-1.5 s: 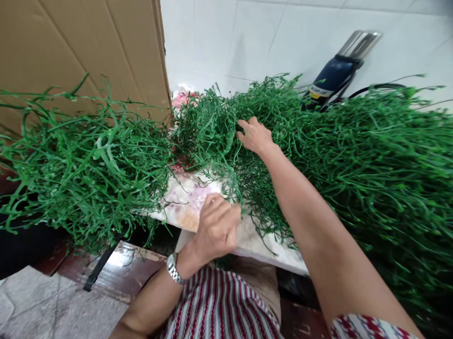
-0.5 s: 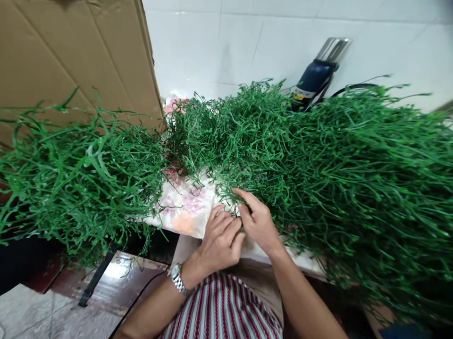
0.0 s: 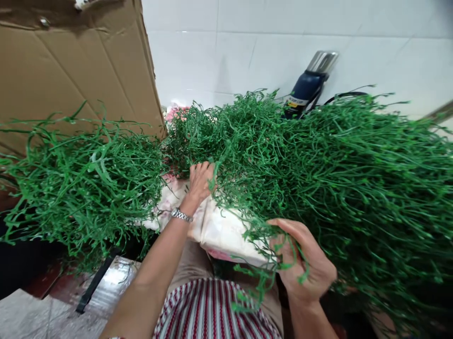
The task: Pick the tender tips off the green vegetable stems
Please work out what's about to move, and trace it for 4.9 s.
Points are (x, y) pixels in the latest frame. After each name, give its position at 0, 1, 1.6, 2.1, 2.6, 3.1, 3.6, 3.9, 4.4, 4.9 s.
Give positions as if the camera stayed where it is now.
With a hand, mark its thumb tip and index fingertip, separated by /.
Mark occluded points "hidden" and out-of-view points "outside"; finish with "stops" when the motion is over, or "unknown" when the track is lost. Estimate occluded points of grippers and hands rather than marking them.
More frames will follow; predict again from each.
branching green vegetable stem: (265, 256) (240, 233) (227, 239) (234, 239) (229, 235) (229, 237) (224, 234) (220, 236) (217, 237) (219, 239)
left hand: (214, 176)/(217, 165) (213, 249)/(214, 227) (216, 255)/(219, 248) (225, 257)/(227, 238) (228, 241)/(225, 240) (231, 240)/(227, 249) (222, 241)/(224, 237) (221, 238)/(217, 242) (216, 239)/(214, 242) (215, 243)/(215, 242)
right hand: (277, 233)/(273, 218) (246, 204)/(243, 190) (238, 228)/(232, 221) (241, 232)/(241, 231) (236, 244)/(236, 243) (237, 239)/(239, 249) (227, 244)/(227, 253) (221, 253)/(219, 258) (225, 242)/(221, 232) (226, 243)/(224, 239)

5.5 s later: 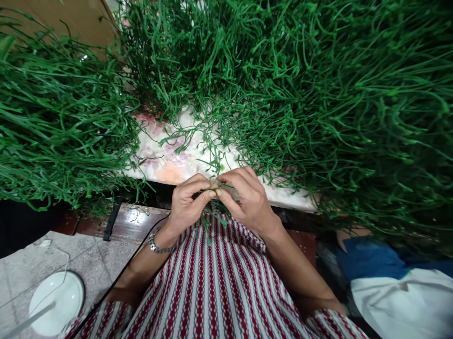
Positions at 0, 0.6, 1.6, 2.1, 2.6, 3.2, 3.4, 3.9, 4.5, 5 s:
branching green vegetable stem: (214, 184) (218, 182) (202, 186) (221, 192) (226, 192) (222, 192) (224, 190) (213, 183) (212, 186) (211, 187)
small bunch of tender green tips: hidden hidden (267, 188) (235, 188) hidden hidden hidden (232, 194) (229, 197) (229, 200)
left hand: (215, 193)/(218, 191) (216, 190)/(217, 196) (203, 195)/(202, 203) (218, 188)/(221, 188) (223, 193)/(224, 196) (223, 191)/(221, 192) (224, 194)/(223, 194) (217, 181)/(210, 183) stops
right hand: (219, 191)/(217, 184) (223, 188)/(220, 188) (251, 195)/(251, 204) (233, 191)/(232, 194) (222, 200)/(225, 191) (225, 196)/(226, 199) (224, 195)/(230, 202) (222, 197)/(219, 201) (224, 200)/(220, 206) (225, 203)/(224, 209)

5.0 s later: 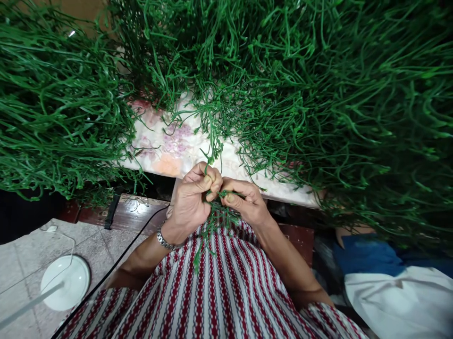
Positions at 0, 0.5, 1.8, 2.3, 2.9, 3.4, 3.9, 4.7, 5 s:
branching green vegetable stem: (210, 181) (220, 182) (214, 176) (213, 178) (205, 176) (211, 172) (222, 178) (225, 179) (206, 174)
small bunch of tender green tips: (228, 195) (233, 193) (229, 187) (232, 197) (255, 190) (225, 186) (237, 183) (232, 194) (229, 197)
left hand: (218, 176)/(211, 180) (223, 186)/(217, 190) (220, 179)/(212, 182) (218, 181)/(213, 183) (211, 173)/(205, 174) (217, 173)/(213, 175) (221, 181)/(220, 171) (223, 188)/(222, 187) (212, 178)/(210, 182)
right hand: (224, 198)/(222, 204) (221, 196)/(222, 197) (215, 192)/(220, 179) (217, 198)/(220, 202) (242, 199)/(238, 203) (214, 189)/(213, 183) (224, 183)/(222, 184) (217, 192)/(223, 195) (213, 197)/(220, 206)

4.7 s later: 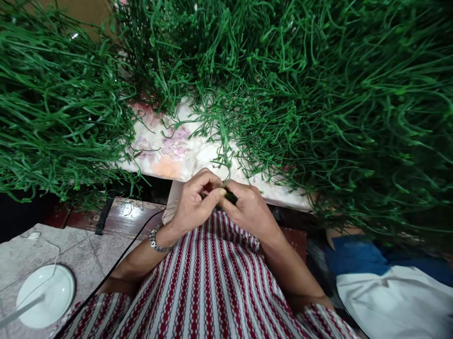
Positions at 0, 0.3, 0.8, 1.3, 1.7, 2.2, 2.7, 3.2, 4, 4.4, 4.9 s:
branching green vegetable stem: (225, 181) (207, 176) (206, 179) (205, 179) (207, 181) (211, 180) (213, 189) (214, 188) (216, 182) (210, 184) (216, 179)
small bunch of tender green tips: (231, 196) (228, 198) (228, 203) (230, 207) (232, 209) (227, 196) (231, 205) (231, 200) (239, 191) (231, 202) (254, 198)
left hand: (224, 190)/(222, 189) (214, 179)/(210, 183) (213, 180)/(205, 187) (211, 181)/(205, 189) (214, 182)/(208, 190) (218, 191)/(207, 171) (215, 198)/(211, 204) (218, 197)/(217, 203) (220, 186)/(219, 191) (219, 187)/(218, 190) (223, 181)/(219, 184)
right hand: (216, 194)/(222, 197) (213, 199)/(220, 207) (216, 207)/(223, 214) (215, 210)/(225, 217) (218, 213)/(228, 219) (217, 198)/(215, 193) (219, 209)/(218, 209) (216, 206)/(218, 206) (232, 190)/(225, 192) (219, 202)/(218, 210) (236, 200)/(232, 205)

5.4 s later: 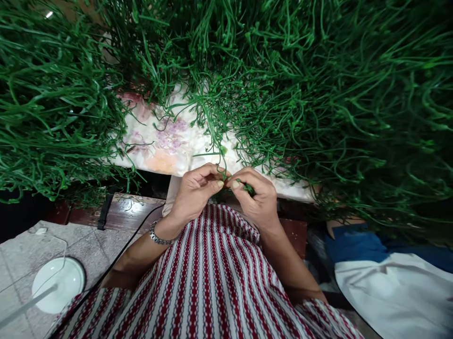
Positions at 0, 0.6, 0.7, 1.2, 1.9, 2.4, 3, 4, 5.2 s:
branching green vegetable stem: (224, 173) (227, 175) (228, 176) (226, 182) (223, 186) (221, 190) (220, 196) (216, 182) (217, 187)
small bunch of tender green tips: (247, 189) (239, 192) (243, 192) (245, 191) (239, 192) (238, 196) (237, 210) (252, 196) (239, 206)
left hand: (227, 183)/(226, 175) (229, 180)/(226, 172) (228, 184)/(226, 171) (223, 194)/(222, 182) (214, 194)/(221, 195) (218, 196)/(220, 201) (217, 207)/(200, 212) (219, 186)/(212, 195) (223, 195)/(219, 197)
right hand: (235, 182)/(231, 187) (228, 192)/(228, 190) (230, 192)/(229, 190) (225, 190)/(227, 189) (223, 194)/(224, 194) (218, 198)/(223, 193) (220, 222)/(225, 223) (230, 194)/(237, 196) (223, 207)/(229, 213)

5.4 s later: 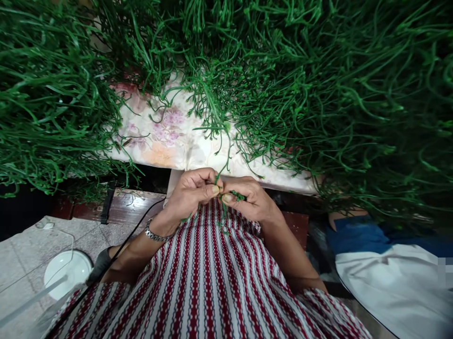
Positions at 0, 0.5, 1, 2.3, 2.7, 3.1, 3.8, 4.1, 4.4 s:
branching green vegetable stem: (217, 179) (210, 179) (220, 182) (211, 167) (212, 170) (206, 165) (207, 157) (226, 170) (228, 170)
small bunch of tender green tips: (238, 197) (238, 198) (230, 193) (233, 186) (227, 188) (224, 189) (263, 211) hidden hidden
left hand: (223, 188)/(218, 189) (214, 186)/(212, 191) (222, 186)/(217, 193) (215, 173)/(212, 175) (218, 178)/(219, 178) (215, 174)/(212, 173) (205, 169)/(203, 174) (217, 179)/(217, 189) (216, 184)/(219, 192)
right hand: (222, 199)/(232, 205) (224, 198)/(222, 206) (213, 199)/(217, 198) (216, 183)/(216, 184) (209, 193)/(212, 191) (208, 195)/(214, 193) (244, 214)/(236, 208) unknown

